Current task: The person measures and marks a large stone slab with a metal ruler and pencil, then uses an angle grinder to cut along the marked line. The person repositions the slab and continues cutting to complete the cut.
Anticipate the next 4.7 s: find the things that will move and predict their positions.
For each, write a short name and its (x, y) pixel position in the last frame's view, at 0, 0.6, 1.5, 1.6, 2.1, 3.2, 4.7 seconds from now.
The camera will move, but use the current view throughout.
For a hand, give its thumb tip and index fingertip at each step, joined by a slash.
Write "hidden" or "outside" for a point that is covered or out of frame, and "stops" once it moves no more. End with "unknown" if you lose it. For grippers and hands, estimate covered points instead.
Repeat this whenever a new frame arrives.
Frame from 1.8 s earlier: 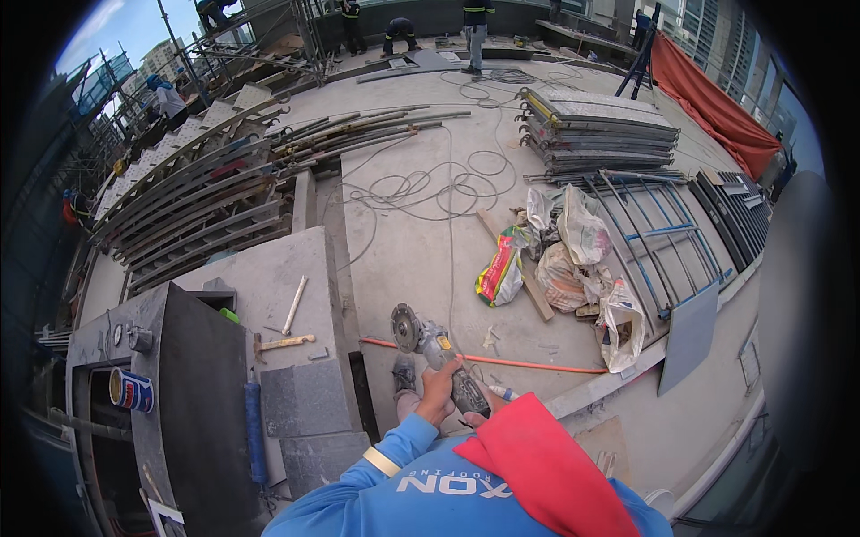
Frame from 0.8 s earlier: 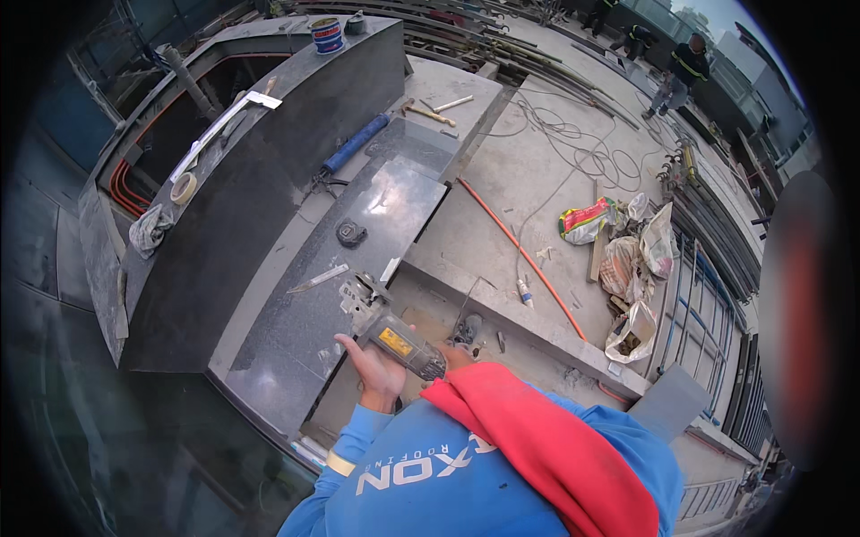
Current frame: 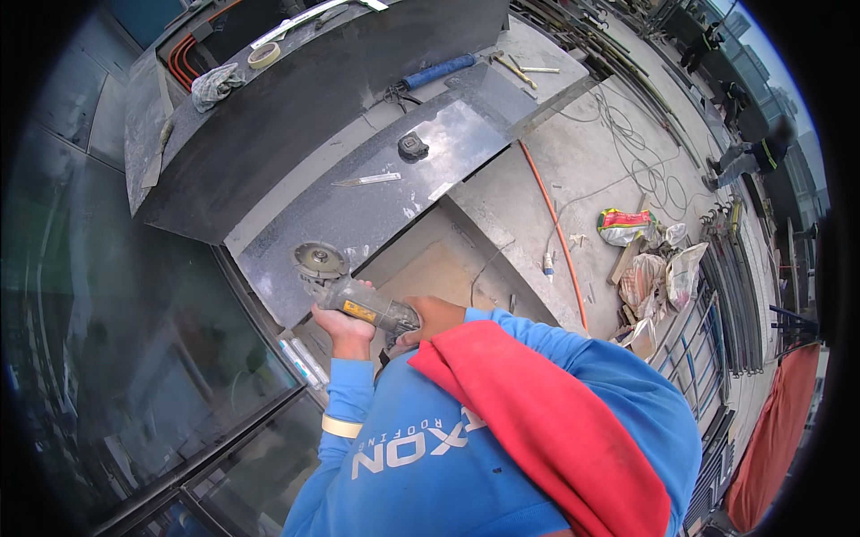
grey angle grinder: (357, 303) (331, 202) (612, 221) (593, 213) (446, 222) (370, 226) (361, 236)
left hand: (316, 293)/(343, 272) (378, 270)/(390, 281) (328, 407)/(320, 413) (311, 430)/(303, 436) (317, 398)/(313, 405) (297, 346)/(297, 345) (304, 321)/(311, 321)
right hand: (405, 344)/(403, 316) (351, 266)/(349, 253) (580, 254)/(569, 224) (564, 248)/(551, 220) (448, 282)/(440, 258) (371, 258)/(379, 255) (356, 267)/(361, 265)

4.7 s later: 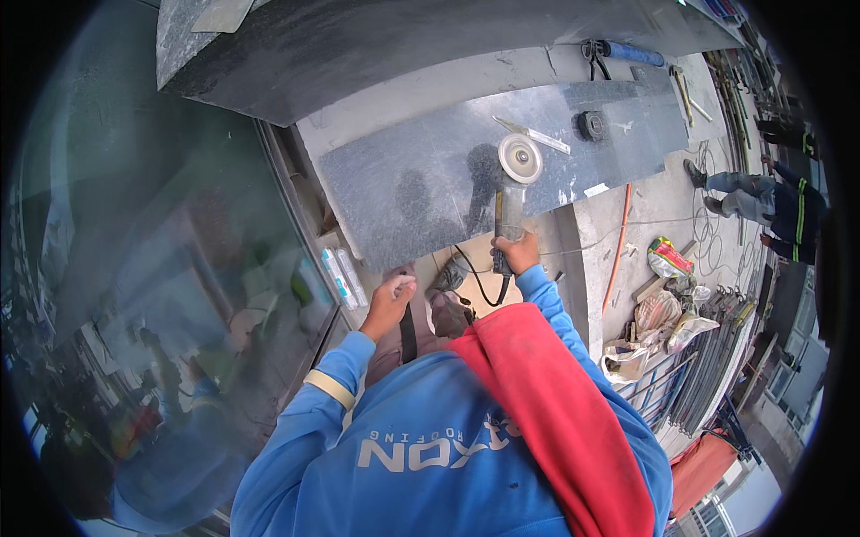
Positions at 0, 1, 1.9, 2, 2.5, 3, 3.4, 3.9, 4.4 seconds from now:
grey angle grinder: (511, 204) (410, 154) (411, 142) (412, 142) (417, 142) (412, 144) (414, 148) (416, 154) (416, 158)
left hand: (412, 283)/(414, 279) (414, 155)/(414, 157) (398, 135)/(411, 139) (399, 135)/(412, 141) unknown
right hand: (493, 239)/(495, 236) (411, 204)/(417, 187) (410, 184)/(415, 176) (411, 184)/(415, 175) (411, 185)/(415, 179) (410, 188)/(415, 182) (412, 193)/(417, 185) (415, 199)/(419, 190) (417, 204)/(421, 196)

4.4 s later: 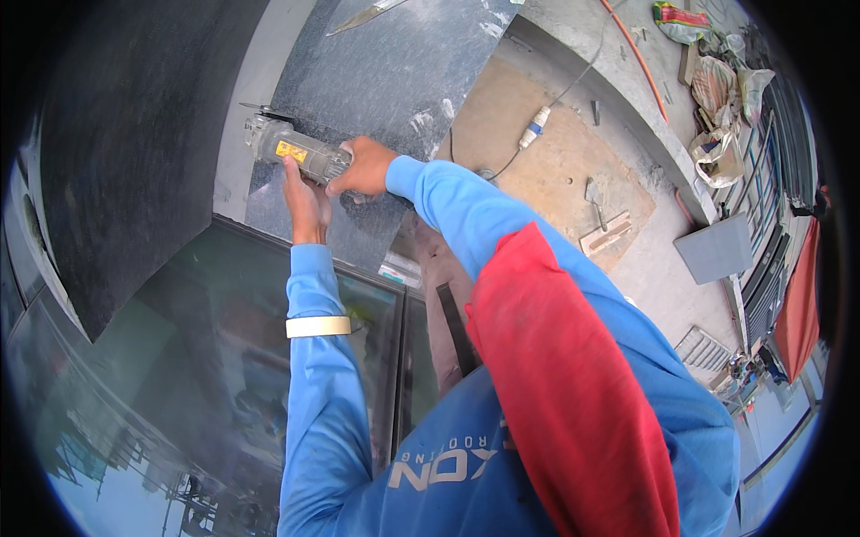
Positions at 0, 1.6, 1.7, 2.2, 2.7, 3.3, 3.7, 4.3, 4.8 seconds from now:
grey angle grinder: (297, 150) (311, 161) (312, 162) (319, 160) (327, 161) (333, 165) (338, 167) (345, 170) (354, 174)
right hand: (329, 193)/(339, 173) (345, 205)/(354, 185) (347, 204)/(356, 185) (355, 204)/(362, 180) (363, 208)/(371, 183) (373, 209)/(380, 185) (379, 212)/(384, 189) (384, 216)/(390, 194) (393, 221)/(398, 200)

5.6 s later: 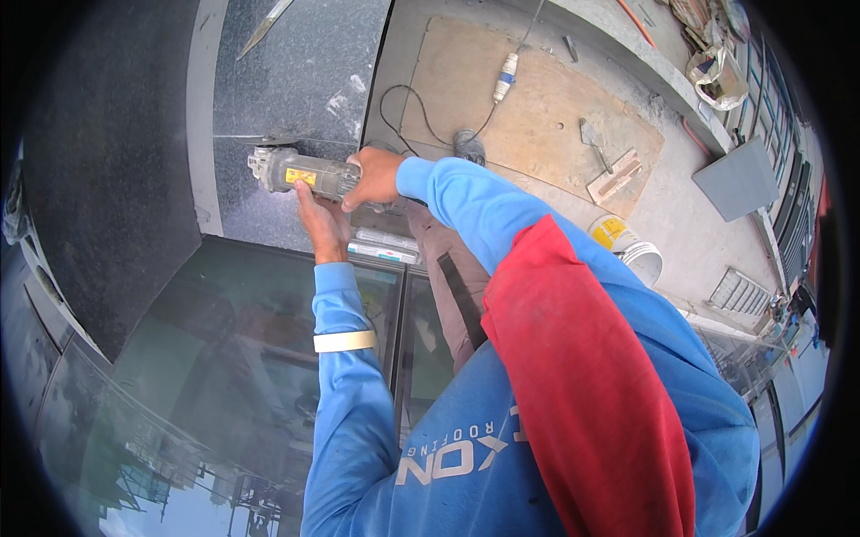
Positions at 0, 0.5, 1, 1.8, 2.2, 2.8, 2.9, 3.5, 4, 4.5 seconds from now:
grey angle grinder: (305, 173) (313, 175) (318, 175) (327, 177) (332, 178) (339, 180) (340, 180) (349, 181) (354, 183) (363, 185)
left hand: (293, 183)/(313, 166) (301, 184)/(323, 167) (305, 185)/(326, 168) (315, 186)/(335, 170) (320, 187)/(340, 171) (327, 188)/(347, 171) (329, 188)/(348, 172) unknown
right hand: (347, 207)/(352, 186) (355, 212)/(361, 188) (361, 212)/(365, 190) (371, 214)/(374, 190) (377, 214)/(381, 190) (384, 218)/(388, 193) (387, 218)/(390, 192) (395, 222)/(395, 197) (400, 221)/(401, 193) (410, 223)/(410, 196)

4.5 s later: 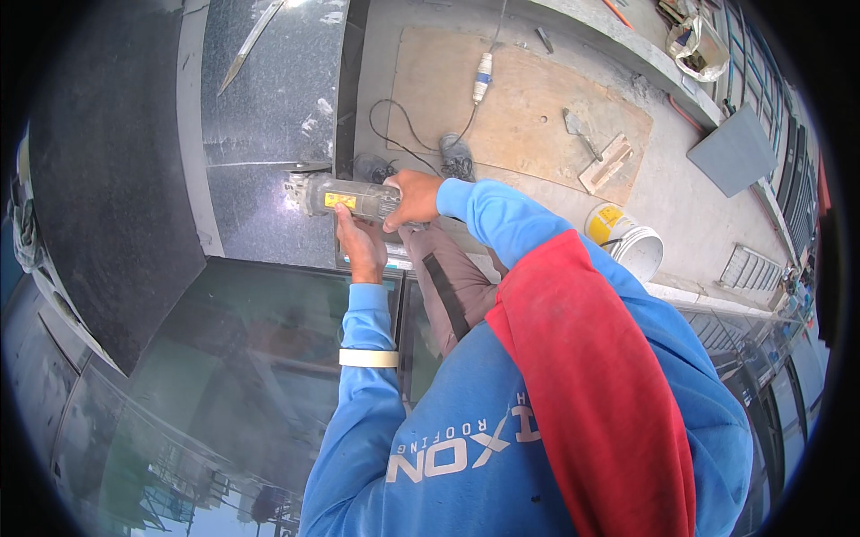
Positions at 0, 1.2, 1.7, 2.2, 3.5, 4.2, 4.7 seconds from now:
grey angle grinder: (344, 197) (360, 198) (358, 206) (250, 213) (230, 192) stops
left hand: (334, 205)/(349, 190) (351, 207)/(365, 191) (349, 217)/(365, 196) (242, 224)/(260, 200) (223, 197)/(247, 183) (234, 189)/(249, 181) (232, 189)/(248, 182)
right hand: (388, 228)/(389, 203) (405, 233)/(404, 208) (404, 242)/(398, 209) (288, 241)/(280, 196) (253, 221)/(257, 183) (256, 221)/(260, 184) (257, 218)/(260, 191)

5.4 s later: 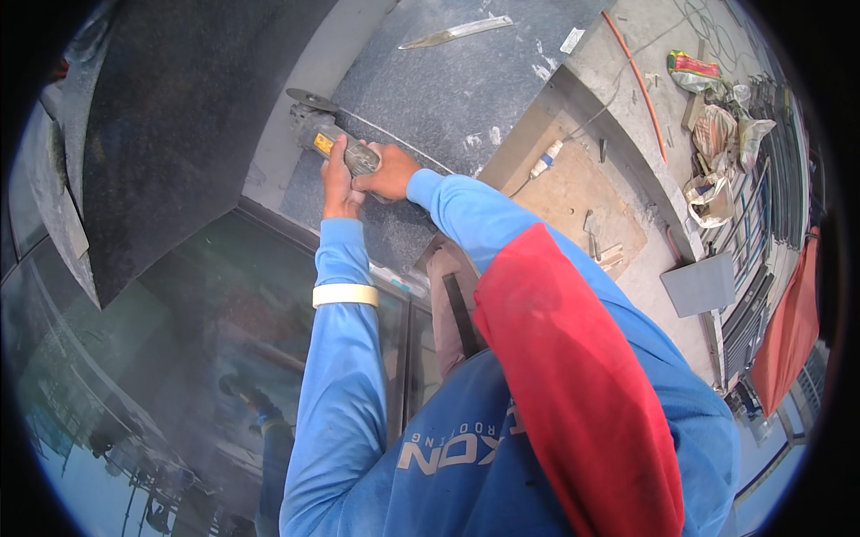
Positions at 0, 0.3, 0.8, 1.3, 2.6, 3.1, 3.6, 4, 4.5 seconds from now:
grey angle grinder: (335, 138) (333, 138) (343, 148) (340, 142) (341, 142) (347, 143) (348, 140) (355, 145) (346, 137)
left hand: (339, 137)/(350, 139) (334, 143)/(348, 143) (538, 374)/(536, 337) unknown
right hand: (355, 187)/(365, 165) (353, 184)/(365, 168) (365, 191)/(374, 171) (355, 181)/(367, 159) (359, 178)/(374, 160) (370, 181)/(385, 164) (369, 179)/(380, 161) (375, 184)/(387, 165) (363, 174)/(376, 158)

